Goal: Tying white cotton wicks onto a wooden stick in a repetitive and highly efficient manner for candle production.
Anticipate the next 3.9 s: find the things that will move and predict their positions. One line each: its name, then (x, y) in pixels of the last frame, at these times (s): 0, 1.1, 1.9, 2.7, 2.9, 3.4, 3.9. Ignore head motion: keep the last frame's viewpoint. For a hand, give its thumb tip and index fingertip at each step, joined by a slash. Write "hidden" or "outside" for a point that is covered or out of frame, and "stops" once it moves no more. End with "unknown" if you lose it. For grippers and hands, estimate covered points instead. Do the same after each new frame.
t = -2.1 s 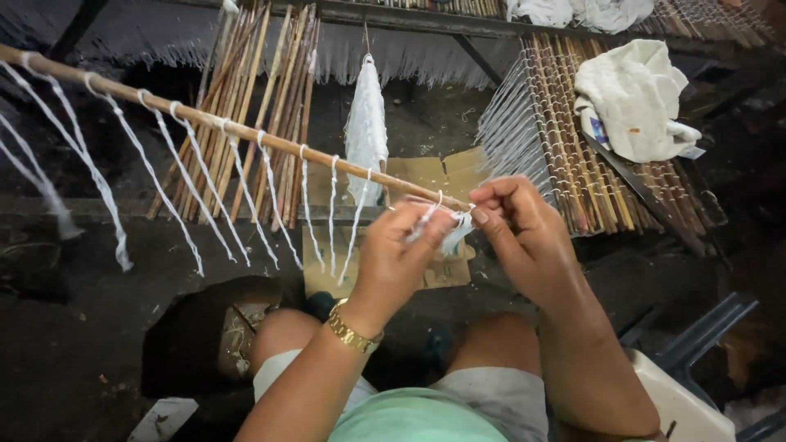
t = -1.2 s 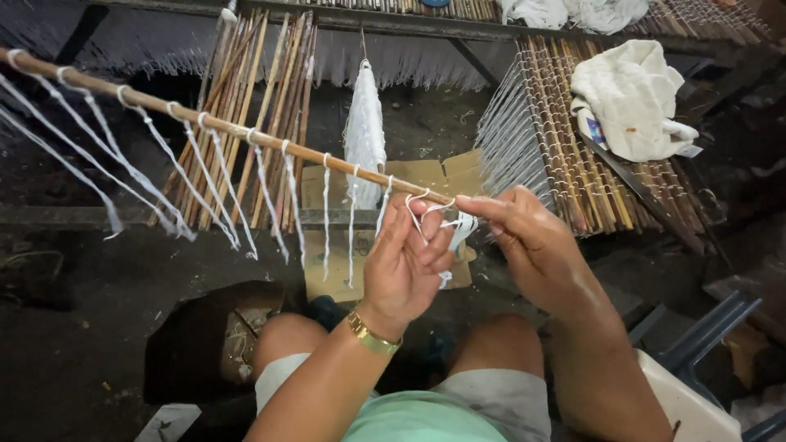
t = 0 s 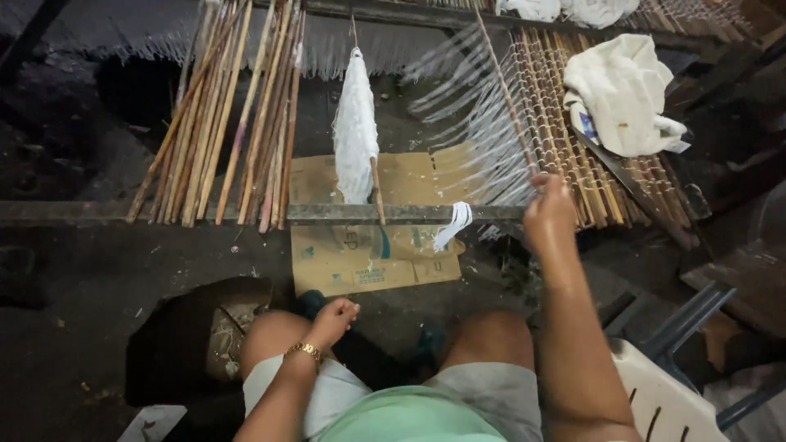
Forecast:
wooden stick with a row of wicks: (510, 104) (524, 129) stops
wooden stick with a wax patch: hidden hidden (282, 121) (392, 245) (395, 247) (404, 246) (386, 244)
small bundle of white cotton wicks: (453, 226) (445, 231) (216, 258) (168, 232) (202, 231) (222, 232) (354, 260)
left hand: (357, 307)/(357, 312) (387, 272)/(391, 276) (227, 230)/(233, 216) (203, 190)/(215, 181) (229, 191)/(243, 176) (275, 206)/(253, 168) (351, 230)/(360, 217)
right hand: (540, 202)/(534, 185) (451, 202)/(445, 183) (280, 186)/(280, 156) (526, 299)/(519, 285) (526, 302)/(517, 286) (528, 302)/(517, 296) (512, 294)/(502, 289)

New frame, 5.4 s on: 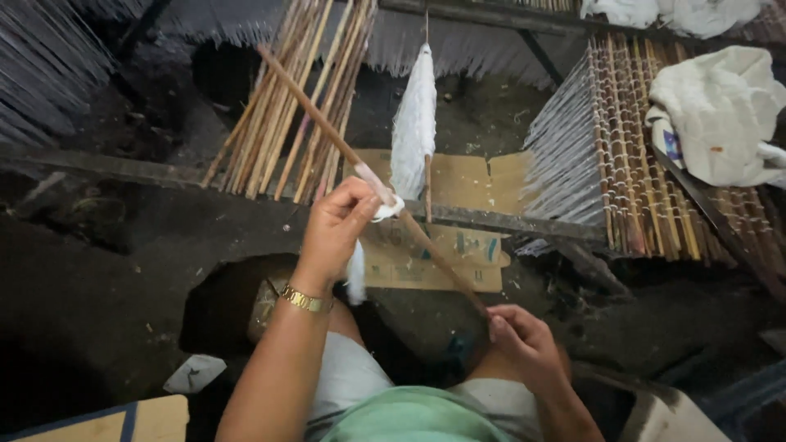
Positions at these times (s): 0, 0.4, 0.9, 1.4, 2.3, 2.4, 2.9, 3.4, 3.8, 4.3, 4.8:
wooden stick with a wax patch: (383, 193) (391, 188) (429, 184) (426, 286) (424, 299) (425, 296) (427, 299) (427, 298) (424, 301) (430, 301) (431, 302)
small bundle of white cotton wicks: (366, 239) (401, 223) (446, 285) (410, 327) (396, 364) (392, 361) (397, 353) (400, 350) (397, 349) (397, 349) (404, 344)
long knife: (707, 206) (707, 206) (707, 206) (705, 213) (515, 290) (501, 305) (546, 269) (505, 308) (505, 298) (566, 253) (507, 302)
left hand: (375, 197)/(384, 211) (404, 215)/(395, 226) (433, 208)/(451, 187) (437, 265)/(450, 258) (425, 301)/(433, 291) (422, 303)/(432, 296) (427, 304)/(429, 288) (433, 305)/(430, 288) (430, 300)/(431, 291) (425, 301)/(431, 298) (431, 303)/(434, 300)
right hand: (496, 321)/(485, 319) (488, 325)/(479, 317) (458, 322)/(453, 312) (711, 231)/(723, 214) (518, 306)/(510, 282) (507, 317)/(493, 291) (551, 284)/(544, 256) (504, 323)/(493, 303) (517, 319)/(513, 305) (566, 269)/(561, 246) (503, 321)/(502, 307)

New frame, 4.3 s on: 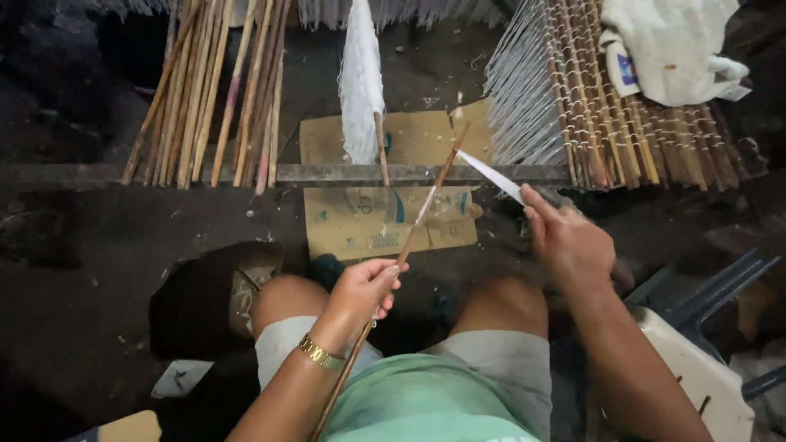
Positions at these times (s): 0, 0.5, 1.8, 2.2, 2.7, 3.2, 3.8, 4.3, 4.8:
wooden stick with a wax patch: (399, 266) (400, 268) (401, 268) (400, 275) (402, 265) (403, 267) (401, 268) (385, 217) (263, 150)
small bundle of white cotton wicks: (372, 320) (378, 314) (381, 315) (384, 312) (382, 313) (384, 316) (384, 316) (376, 310) (355, 246)
long knife: (524, 196) (469, 257) (485, 245) (471, 264) (511, 210) (469, 263) (468, 266) (635, 105) (657, 141)
left hand: (393, 268)/(400, 263) (399, 269)/(403, 265) (397, 258)/(405, 261) (404, 267)/(407, 263) (402, 264)/(406, 257) (405, 269)/(405, 261) (408, 271)/(405, 265) (379, 235)/(399, 236) (314, 204)/(323, 186)
right hand: (530, 213)/(523, 190) (473, 276)/(471, 262) (490, 268)/(496, 257) (477, 279)/(469, 262) (518, 229)/(511, 208) (476, 276)/(463, 258) (467, 278)/(470, 271) (635, 120)/(646, 96) (588, 145)/(604, 140)

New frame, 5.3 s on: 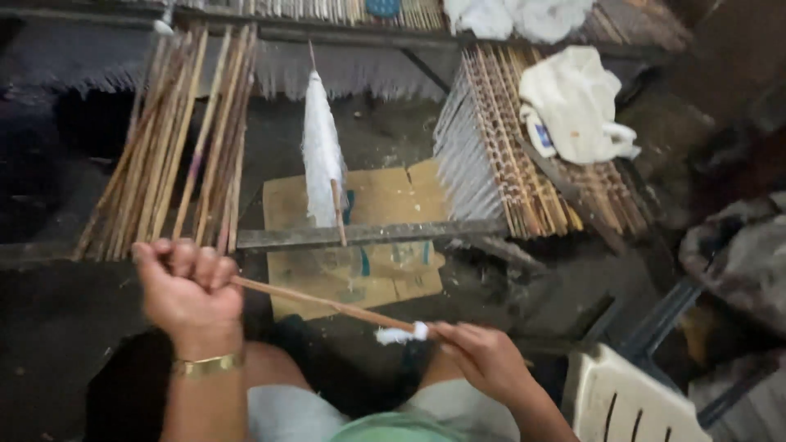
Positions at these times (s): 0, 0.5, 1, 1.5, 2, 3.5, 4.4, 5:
wooden stick with a wax patch: (313, 301) (457, 318) (324, 243) (312, 263) (303, 268) (319, 246) (332, 259) (415, 285)
small bundle of white cotton wicks: (403, 333) (415, 312) (413, 299) (390, 306) (401, 295) (400, 307) (390, 315) (397, 307)
left hand: (138, 241)/(166, 253) (367, 279)/(397, 280) (415, 296)/(412, 290) (290, 257)/(310, 250) (406, 295)/(403, 279) (401, 296)/(399, 295) (396, 293)/(389, 297) (380, 276)/(388, 266)
right hand: (443, 345)/(428, 328) (420, 310)/(419, 299) (429, 287)/(428, 256) (430, 282)/(425, 272) (426, 277)/(410, 261) (412, 288)/(415, 279) (411, 293)/(422, 284) (402, 291)/(395, 266)

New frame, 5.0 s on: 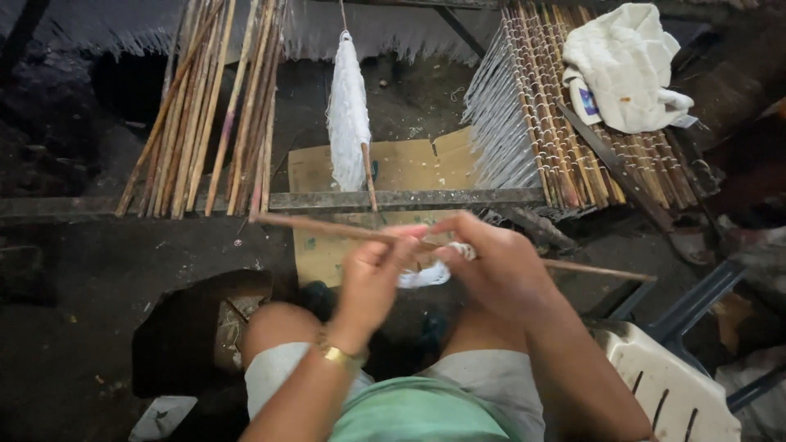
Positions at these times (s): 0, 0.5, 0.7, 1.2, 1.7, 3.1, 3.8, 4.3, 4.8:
wooden stick with a wax patch: (452, 249) (358, 213) (364, 193) (369, 203) (347, 192) (359, 211) (355, 201) (355, 194) (376, 202)
small bundle of white cotton wicks: (432, 270) (443, 250) (451, 246) (425, 255) (430, 262) (438, 250) (431, 257) (436, 249) (425, 259)
left hand: (416, 238)/(424, 228) (449, 257)/(450, 249) (441, 248)/(440, 238) (384, 222)/(394, 229) (427, 250)/(426, 238) (441, 251)/(437, 248) (412, 238)/(412, 237) (435, 252)/(436, 245) (405, 233)/(399, 233)
right hand: (438, 254)/(432, 229) (473, 233)/(458, 228) (479, 225)/(474, 236) (467, 244)/(477, 237) (464, 240)/(467, 239) (453, 235)/(450, 233) (452, 246)/(459, 237) (459, 234)/(452, 226) (454, 236)/(460, 224)

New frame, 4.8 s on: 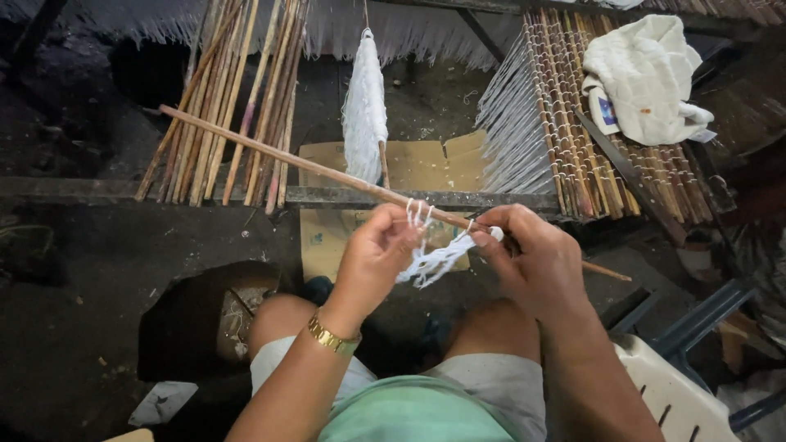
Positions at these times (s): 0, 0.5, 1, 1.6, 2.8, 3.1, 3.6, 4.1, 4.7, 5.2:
wooden stick with a wax patch: (395, 198) (363, 185) (440, 213) (468, 211) (477, 199) (479, 202) (392, 207) (348, 184) (349, 177) (352, 176)
small bundle of white cotton wicks: (442, 257) (439, 263) (435, 251) (449, 264) (498, 256) (496, 261) (471, 244) (453, 234) (458, 233) (437, 252)
left hand: (424, 229)/(417, 230) (399, 208)/(414, 235) (293, 187)/(303, 188) (319, 191)/(329, 191) (353, 210)/(361, 167) (331, 199)/(333, 158) (459, 241)/(463, 247) (447, 241)/(453, 234) (454, 234)/(452, 227) (413, 210)/(414, 198)
right hand: (472, 236)/(478, 224) (478, 238)/(455, 217) (509, 238)/(506, 237) (524, 230)/(523, 232) (551, 221)/(553, 219) (542, 221)/(549, 220) (480, 243)/(468, 227) (473, 217)/(471, 212) (461, 225)/(467, 213) (467, 227)/(477, 214)

